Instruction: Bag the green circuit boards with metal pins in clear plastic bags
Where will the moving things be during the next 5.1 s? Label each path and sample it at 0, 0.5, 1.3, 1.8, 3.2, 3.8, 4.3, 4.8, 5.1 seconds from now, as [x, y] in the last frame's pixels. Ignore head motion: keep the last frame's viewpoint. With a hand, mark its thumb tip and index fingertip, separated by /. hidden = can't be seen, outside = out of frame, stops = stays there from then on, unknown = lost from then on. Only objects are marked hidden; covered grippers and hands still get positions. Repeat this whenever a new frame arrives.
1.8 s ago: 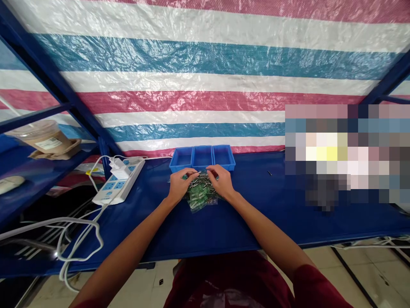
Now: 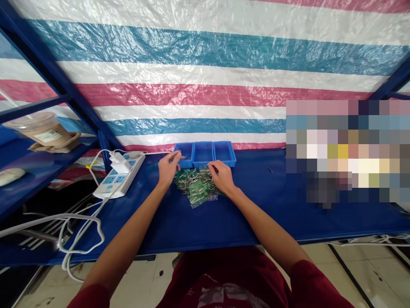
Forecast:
left hand: [182, 154]/[182, 155] [185, 163]/[184, 163] [189, 175]/[189, 173] [188, 175]/[190, 171] [197, 170]/[199, 165] [197, 167]/[195, 162] [198, 168]/[198, 165] [200, 170]/[199, 167] [198, 167]/[197, 165]
right hand: [210, 166]/[206, 168] [198, 177]/[195, 178] [203, 173]/[199, 176] [203, 173]/[199, 175] [207, 168]/[206, 170] [208, 169]/[201, 166] [209, 169]/[202, 161] [208, 166]/[208, 161] [209, 169]/[202, 165]

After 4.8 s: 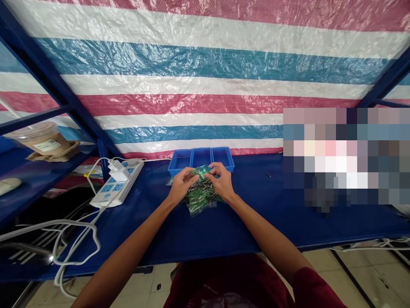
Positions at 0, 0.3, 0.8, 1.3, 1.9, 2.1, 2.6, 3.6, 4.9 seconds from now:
green circuit board in clear bag: [202, 172] [201, 173] [201, 172] [199, 181] [201, 159] stops
left hand: [199, 177]/[198, 173] [196, 173]/[195, 171] [196, 174]/[190, 161] [184, 166]/[186, 168] [185, 168]/[187, 169] [196, 180]/[195, 180] [199, 185]/[197, 185] [194, 175]/[194, 177] [197, 174]/[197, 174]
right hand: [206, 172]/[207, 168] [208, 175]/[201, 171] [212, 171]/[203, 163] [200, 183]/[203, 182] [213, 166]/[213, 161] [211, 174]/[210, 175] [207, 183]/[207, 183] [203, 177]/[202, 177] [204, 173]/[202, 178]

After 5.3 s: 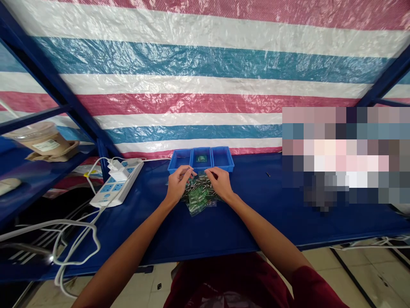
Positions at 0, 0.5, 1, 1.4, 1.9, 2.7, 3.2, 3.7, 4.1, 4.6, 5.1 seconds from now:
small metal pin: [195, 175] [196, 177] [196, 177] [195, 179] [199, 174] [198, 174] [197, 175] [199, 174] [198, 174] [197, 175] [181, 164]
left hand: [191, 170]/[194, 170] [194, 173]/[195, 166] [195, 174]/[196, 167] [194, 174]/[196, 168] [195, 175]/[194, 177] [195, 174]/[195, 173] [191, 171]/[194, 170] [193, 173]/[197, 173] [192, 173]/[197, 169] [193, 174]/[196, 171] [179, 163]/[178, 170]
right hand: [206, 171]/[204, 175] [200, 178]/[198, 179] [200, 178]/[199, 175] [198, 180]/[198, 182] [204, 173]/[203, 176] [203, 174]/[201, 179] [206, 171]/[203, 177] [206, 172]/[203, 177] [204, 174]/[201, 175] [202, 175]/[200, 177] [207, 171]/[203, 171]

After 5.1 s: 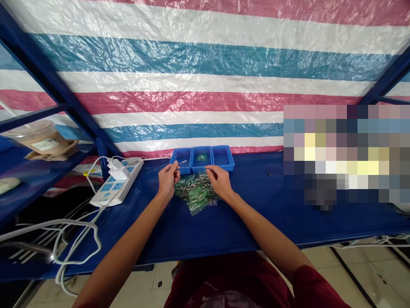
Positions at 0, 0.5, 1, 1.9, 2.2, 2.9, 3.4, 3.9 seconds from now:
left hand: [180, 162]/[179, 169] [182, 164]/[183, 165] [193, 186]/[191, 185] [194, 179]/[194, 181] [195, 176]/[197, 177] [197, 175]/[196, 176] [196, 175]/[194, 181] [193, 174]/[192, 181]
right hand: [208, 170]/[204, 170] [207, 171]/[203, 172] [207, 176]/[205, 178] [207, 174]/[205, 177] [207, 173]/[204, 177] [205, 172]/[203, 176] stops

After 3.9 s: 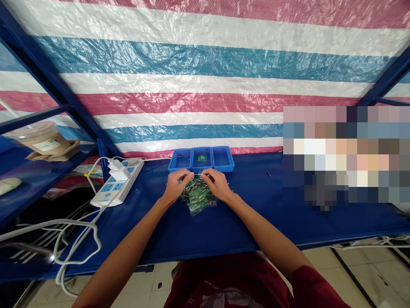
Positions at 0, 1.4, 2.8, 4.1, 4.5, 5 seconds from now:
small metal pin: [197, 175] [196, 177] [198, 175] [182, 160] hidden hidden
left hand: [193, 174]/[192, 181] [194, 173]/[194, 168] [196, 173]/[196, 172] [180, 163]/[180, 167] [190, 170]/[189, 170] [192, 182]/[188, 184]

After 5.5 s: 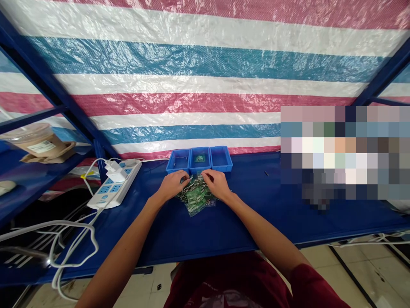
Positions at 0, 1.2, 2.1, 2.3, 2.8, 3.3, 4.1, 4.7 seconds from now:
left hand: [190, 180]/[189, 182] [196, 177]/[195, 176] [195, 174]/[198, 173] [194, 175]/[196, 170] [195, 176]/[195, 175] [196, 177]/[195, 177] [194, 174]/[197, 174] [195, 177]/[198, 169]

